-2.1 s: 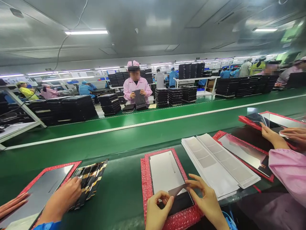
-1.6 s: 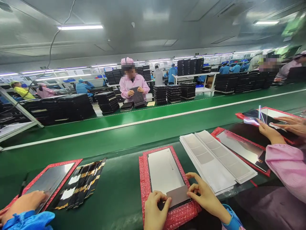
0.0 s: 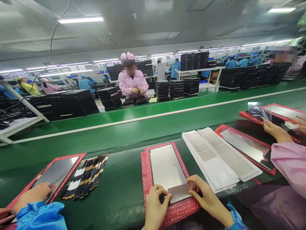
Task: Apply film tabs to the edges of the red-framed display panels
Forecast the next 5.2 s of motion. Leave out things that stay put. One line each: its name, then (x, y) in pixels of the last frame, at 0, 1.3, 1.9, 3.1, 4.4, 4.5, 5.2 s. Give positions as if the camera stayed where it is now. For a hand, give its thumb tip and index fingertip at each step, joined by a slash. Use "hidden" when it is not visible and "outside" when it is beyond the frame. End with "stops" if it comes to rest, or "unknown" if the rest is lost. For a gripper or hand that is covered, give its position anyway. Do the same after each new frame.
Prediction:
display panel on red bubble wrap: (168, 174) (168, 174) (168, 176) (117, 182) hidden hidden (33, 186)
gray film tab: hidden hidden hidden hidden (201, 144) (202, 143) (239, 144)
left hand: (170, 193)/(169, 198) (173, 206)/(175, 192) (152, 194)/(151, 184) (134, 182)/(134, 176) (202, 156)/(198, 151) (203, 155)/(198, 151) (198, 156)/(194, 151)
right hand: (192, 189)/(187, 183) (186, 203)/(184, 184) (170, 212)/(167, 190) (158, 196)/(156, 194) (208, 156)/(207, 152) (209, 156)/(208, 152) (250, 145)/(254, 143)

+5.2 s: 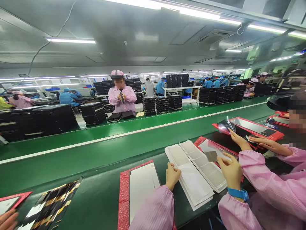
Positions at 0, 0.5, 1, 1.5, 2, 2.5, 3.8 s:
gray film tab: (211, 156) (164, 180) (148, 203) (154, 215) (156, 220) stops
left hand: (179, 171)/(175, 166) (168, 187)/(167, 195) (144, 215)/(141, 225) (146, 220)/outside (149, 224)/outside (149, 225)/outside (149, 229)/outside
right hand: (218, 156)/(222, 155) (170, 194)/(170, 184) (156, 198)/(157, 196) (166, 211)/(169, 217) (168, 216)/(169, 221) stops

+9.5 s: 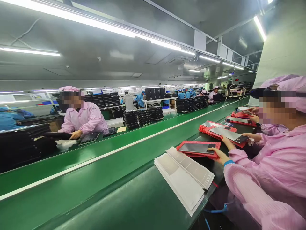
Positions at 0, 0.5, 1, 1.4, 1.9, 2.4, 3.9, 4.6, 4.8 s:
display panel on red bubble wrap: (198, 148) (175, 133) (143, 223) (135, 229) (132, 226) stops
gray film tab: hidden hidden hidden hidden hidden (168, 169) (172, 170) (172, 182) (160, 213)
right hand: (209, 141)/(207, 142) (184, 123)/(183, 124) outside/(144, 220) (171, 201)/(166, 197) (171, 174)/(170, 172) (171, 172)/(170, 174) (174, 168)/(173, 172) (175, 191)/(173, 187) outside/(154, 229)

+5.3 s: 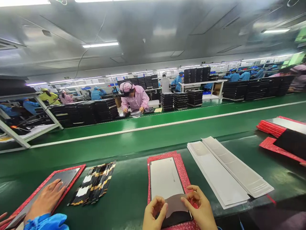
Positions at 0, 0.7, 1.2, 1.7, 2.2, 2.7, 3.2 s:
gray film tab: (176, 204) (178, 212) stops
left hand: (168, 203)/(165, 208) (171, 212)/(168, 215) stops
right hand: (183, 197)/(187, 190) (190, 209)/(188, 189) (191, 210)/(188, 192) (190, 210)/(187, 195) (191, 210)/(186, 201) stops

